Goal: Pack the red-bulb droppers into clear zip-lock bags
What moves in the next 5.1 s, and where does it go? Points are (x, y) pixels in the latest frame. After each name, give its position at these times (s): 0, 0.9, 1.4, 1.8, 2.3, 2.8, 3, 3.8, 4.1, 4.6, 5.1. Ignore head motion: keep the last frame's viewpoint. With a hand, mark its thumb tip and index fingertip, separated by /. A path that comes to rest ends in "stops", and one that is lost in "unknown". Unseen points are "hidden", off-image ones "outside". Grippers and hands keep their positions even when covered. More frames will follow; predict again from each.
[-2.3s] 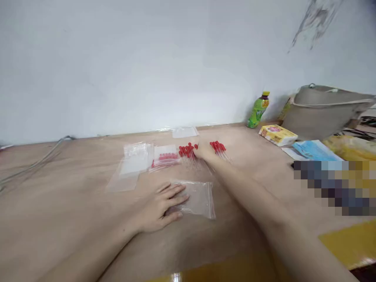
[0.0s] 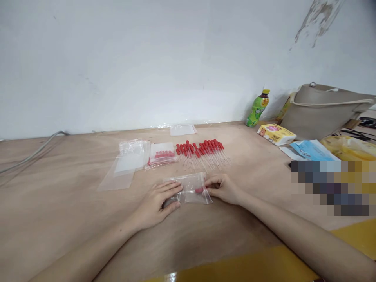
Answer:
red-bulb dropper: (192, 192) (196, 196) (194, 199) stops
red-bulb dropper: hidden hidden hidden (195, 150) (210, 144) (217, 172) (210, 184) (196, 193) (192, 194) stops
left hand: (179, 202)/(185, 187) (179, 203)/(185, 191) (178, 203)/(178, 200) (178, 204)/(184, 194) (178, 205)/(186, 194) (178, 205)/(187, 191) (178, 205)/(184, 186) (180, 205)/(185, 187) (179, 206)/(186, 190) stops
right hand: (202, 192)/(201, 191) (208, 181)/(212, 184) (210, 171)/(211, 172) (195, 144)/(198, 147) (210, 134)/(209, 137) (220, 162)/(224, 162) (218, 179)/(221, 176) (209, 191)/(208, 193) (208, 187)/(211, 192) (187, 156)/(192, 151) (193, 150)/(195, 140)

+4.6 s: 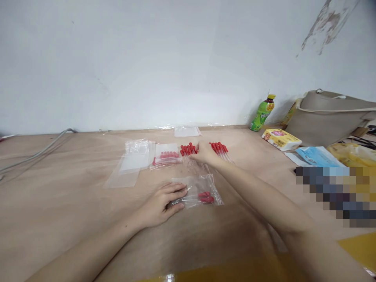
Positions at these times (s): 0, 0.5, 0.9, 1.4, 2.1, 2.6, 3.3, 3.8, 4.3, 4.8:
red-bulb dropper: (198, 152) (199, 148) (223, 160) (228, 172) (210, 187) (201, 191) (195, 191) stops
red-bulb dropper: hidden hidden hidden hidden hidden hidden hidden hidden (200, 150) (221, 168)
right hand: (191, 158)/(196, 153) (197, 152)/(199, 141) (222, 171)/(228, 146) (226, 164)/(234, 160) (220, 186)/(216, 182) (215, 187)/(209, 185) (213, 187)/(212, 187) (204, 157)/(203, 160) (197, 142)/(198, 145) (229, 154)/(231, 159)

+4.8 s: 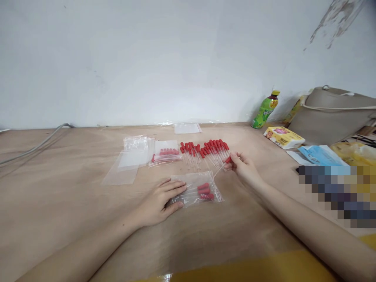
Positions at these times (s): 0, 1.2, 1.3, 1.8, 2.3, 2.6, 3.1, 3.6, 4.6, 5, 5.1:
red-bulb dropper: (222, 166) (199, 184) (197, 184) (194, 186) stops
red-bulb dropper: hidden hidden hidden hidden (194, 148) (200, 143) (224, 164) (207, 179) (201, 182) (199, 181) (195, 182)
right hand: (231, 152)/(232, 157) (212, 181)/(209, 181) (211, 181)/(208, 181) (211, 158)/(209, 158) (193, 146)/(191, 145) (197, 141)/(196, 137) (232, 154)/(235, 154) (214, 178)/(216, 176) (211, 178)/(209, 180) (211, 179)/(207, 177) (213, 179)/(206, 176)

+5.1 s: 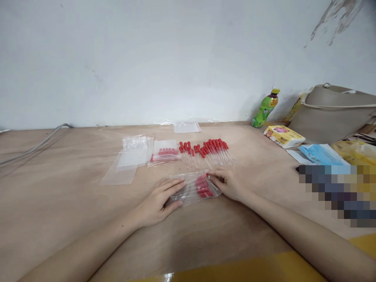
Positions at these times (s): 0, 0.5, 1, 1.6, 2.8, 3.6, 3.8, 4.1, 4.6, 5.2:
clear zip-lock bag: (193, 187) (193, 187) (194, 188) (196, 192) (166, 150) (159, 152) stops
clear zip-lock bag: (119, 172) (119, 172) (119, 172) (119, 172) (117, 171) (118, 144) (166, 174) (181, 193) (183, 191) (183, 189)
red-bulb dropper: hidden hidden hidden hidden hidden hidden (197, 150) (192, 150) (210, 148) (216, 166)
left hand: (181, 202)/(188, 184) (182, 204)/(189, 185) (182, 206)/(192, 189) (180, 210)/(193, 194) (140, 163)/(135, 157) (122, 149)/(125, 148) (165, 185)/(175, 171) (183, 220)/(193, 196) (179, 202)/(186, 185) (181, 204)/(186, 185)
right hand: (212, 178)/(205, 175) (208, 182)/(204, 181) (207, 182)/(212, 188) (206, 180)/(212, 178) (173, 150)/(176, 146) (190, 153)/(189, 155) (193, 145)/(192, 149) (189, 146)/(190, 149) (210, 140)/(214, 136) (218, 162)/(221, 159)

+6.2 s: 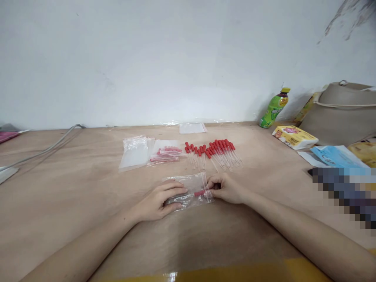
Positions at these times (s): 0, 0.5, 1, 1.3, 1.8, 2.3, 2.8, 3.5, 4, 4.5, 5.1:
clear zip-lock bag: (189, 190) (191, 189) (191, 184) (187, 178) (190, 178) stops
red-bulb dropper: (192, 196) (191, 197) (192, 190) (189, 185) (192, 187) stops
red-bulb dropper: hidden hidden (206, 151) (213, 146) (210, 173) (204, 180) (192, 183) stops
red-bulb dropper: hidden hidden hidden hidden (204, 155) (204, 155) (204, 155) (205, 147) (216, 160) (196, 177) (192, 180)
left hand: (181, 205)/(189, 191) (184, 203)/(193, 191) (185, 197)/(194, 184) (182, 192)/(188, 181) (183, 191)/(190, 176) stops
right hand: (205, 194)/(208, 196) (211, 169)/(211, 172) (203, 146)/(207, 146) (214, 137)/(216, 134) (218, 164)/(223, 162) (212, 175)/(214, 176) (209, 167)/(207, 169) (206, 138)/(207, 139) (224, 146)/(228, 151) (207, 171)/(208, 171) (202, 151)/(202, 149)

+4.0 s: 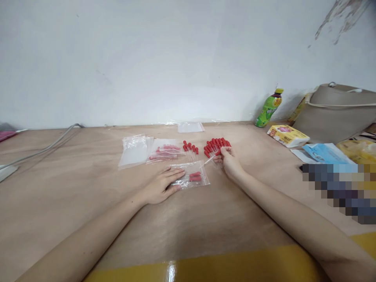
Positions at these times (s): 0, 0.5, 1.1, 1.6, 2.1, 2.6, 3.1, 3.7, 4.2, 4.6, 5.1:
red-bulb dropper: (212, 157) (193, 172) (189, 174) stops
red-bulb dropper: (198, 155) (198, 155) (198, 154) (205, 142) (210, 157) (198, 168) (192, 171) (189, 174) stops
red-bulb dropper: hidden hidden hidden hidden hidden hidden (210, 157) (210, 157) (208, 154) (219, 155) (202, 165)
right hand: (220, 145)/(224, 150) (204, 168)/(205, 168) (199, 150)/(199, 148) (207, 135)/(207, 132) (217, 148)/(221, 148) (206, 166)/(205, 166) (202, 167)/(201, 167) (209, 159)/(209, 158) (209, 154)/(211, 157) (214, 154)/(226, 142) (206, 160)/(212, 159)

